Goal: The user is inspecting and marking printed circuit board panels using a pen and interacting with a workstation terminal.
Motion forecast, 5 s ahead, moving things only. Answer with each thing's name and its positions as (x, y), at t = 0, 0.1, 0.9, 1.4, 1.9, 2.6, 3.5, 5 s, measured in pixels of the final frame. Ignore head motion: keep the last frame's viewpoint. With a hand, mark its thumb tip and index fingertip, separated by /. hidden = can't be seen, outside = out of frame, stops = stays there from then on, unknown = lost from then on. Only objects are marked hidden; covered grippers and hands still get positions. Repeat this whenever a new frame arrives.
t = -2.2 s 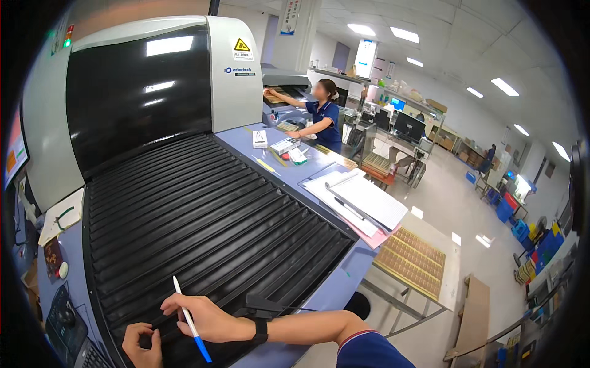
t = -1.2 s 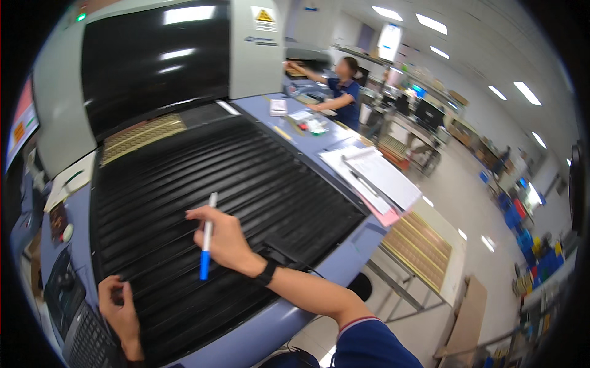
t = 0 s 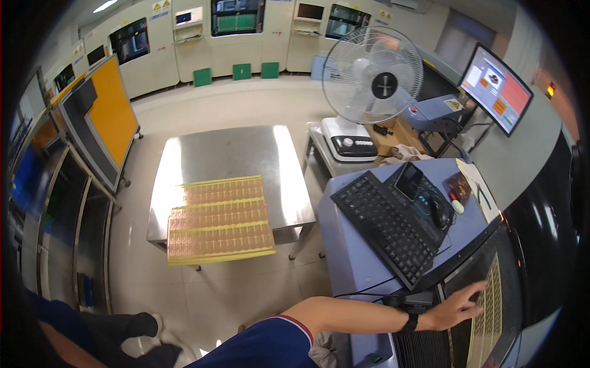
white pen with blue cap: hidden hidden (446, 360) (481, 362) outside (439, 361) outside outside
copper and yellow circuit board panel: (486, 317) (480, 323) (475, 325) (501, 317) (481, 325) (479, 318) (489, 331) hidden
left hand: (479, 307)/(486, 282) (482, 311)/(489, 292) (450, 311)/(457, 290) (470, 297)/(476, 277) (445, 321)/(457, 295) (439, 309)/(445, 288) (441, 307)/(452, 299) (435, 356)/(442, 354)
right hand: outside/(495, 362) (465, 361)/(473, 354) (441, 351)/(457, 341) (493, 349)/(498, 345) outside/(464, 363) (439, 353)/(455, 346) (447, 362)/(457, 354) (428, 367)/(438, 360)

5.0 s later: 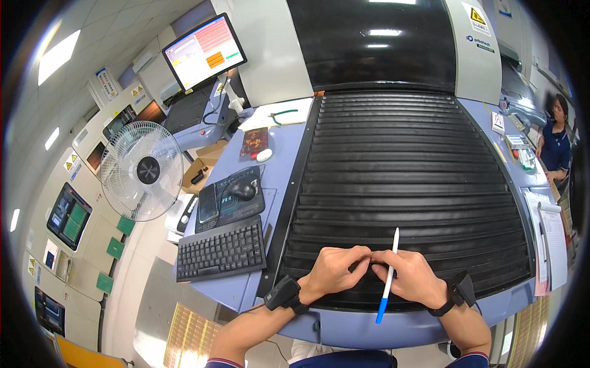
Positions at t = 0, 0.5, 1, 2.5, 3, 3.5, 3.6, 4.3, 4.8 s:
white pen with blue cap: (389, 276) (389, 276) (388, 276) (389, 275) (389, 274) (390, 275) (390, 274) (390, 274) (399, 265)
right hand: (378, 270)/(376, 258) (377, 270)/(375, 258) (375, 269)/(375, 256) (378, 269)/(377, 258) (378, 270)/(377, 259) (378, 269)/(378, 259) (378, 270)/(378, 259) (377, 268)/(375, 256) (381, 259)/(380, 248)

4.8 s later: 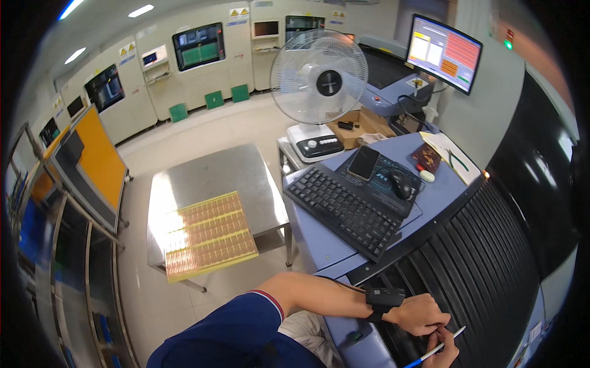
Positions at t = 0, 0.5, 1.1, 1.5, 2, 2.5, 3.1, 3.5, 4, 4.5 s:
white pen with blue cap: (437, 348) (444, 344) (435, 350) (435, 352) (436, 350) (436, 350) (441, 351) (467, 347) (469, 335) outside
copper and yellow circuit board panel: hidden hidden hidden hidden hidden hidden (498, 219) (498, 219) (471, 277) (413, 272)
left hand: (433, 328)/(435, 324) (437, 327)/(437, 322) (435, 327)/(436, 323) (437, 328)/(437, 324) (437, 326)/(437, 322) (435, 327)/(435, 323) (441, 324)/(441, 318) (439, 288)/(444, 272) (444, 264)/(443, 242) (408, 323)/(417, 286)
right hand: (435, 334)/(440, 326) (438, 332)/(444, 324) (437, 332)/(443, 325) (438, 334)/(444, 327) (437, 332)/(443, 325) (438, 331)/(444, 325) (444, 332)/(450, 323) (470, 331)/(476, 325) (463, 332)/(479, 319) outside/(450, 359)

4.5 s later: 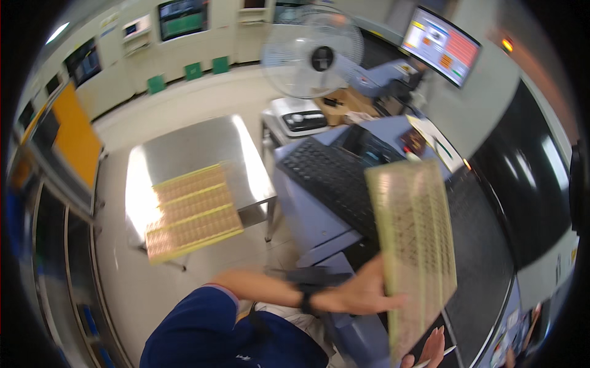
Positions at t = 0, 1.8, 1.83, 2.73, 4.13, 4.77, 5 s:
white pen with blue cap: (437, 357) (391, 367) (391, 367) outside outside outside outside
copper and yellow circuit board panel: (415, 248) (399, 276) (400, 276) (207, 178) (330, 293) stops
left hand: (406, 297)/(413, 262) (282, 266)/(283, 228) (283, 266)/(283, 227) (151, 241)/(158, 233) (193, 241)/(194, 237) (240, 189)/(241, 191) (259, 188)/(259, 192)
right hand: (423, 350)/(446, 332) (384, 348)/(384, 348) (385, 348)/(385, 348) (411, 360)/(407, 360) outside outside outside

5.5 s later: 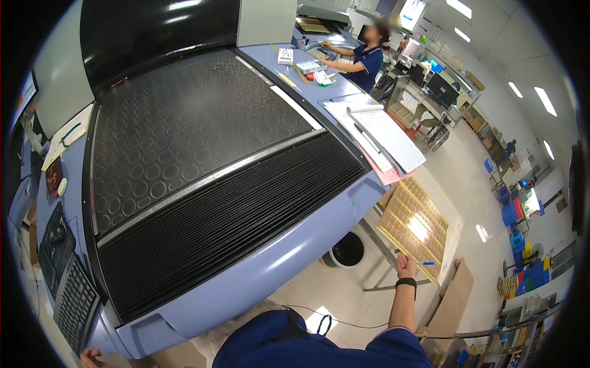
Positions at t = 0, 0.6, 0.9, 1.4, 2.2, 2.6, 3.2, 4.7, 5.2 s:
white pen with blue cap: (422, 263) (454, 255) (483, 274) (481, 258) (182, 202) (181, 204) (177, 204) (180, 249) (180, 250)
copper and yellow circuit board panel: (415, 225) (427, 228) (499, 209) (438, 107) (147, 158) (150, 158) (152, 156) hidden hidden
left hand: (80, 354)/(87, 348) (87, 330)/(95, 327) (85, 332)/(92, 327) (88, 325)/(97, 323) (89, 326)/(98, 325) (81, 332)/(80, 329) (83, 330)/(78, 328) (160, 248)/(157, 241) (160, 248)/(158, 244)
right hand: (409, 254)/(404, 253) (448, 244)/(447, 243) (483, 246)/(482, 243) (483, 209)/(485, 195) (166, 213)/(164, 191) (166, 216)/(164, 190) (164, 215)/(158, 188) (175, 243)/(145, 224) (174, 244)/(145, 227)

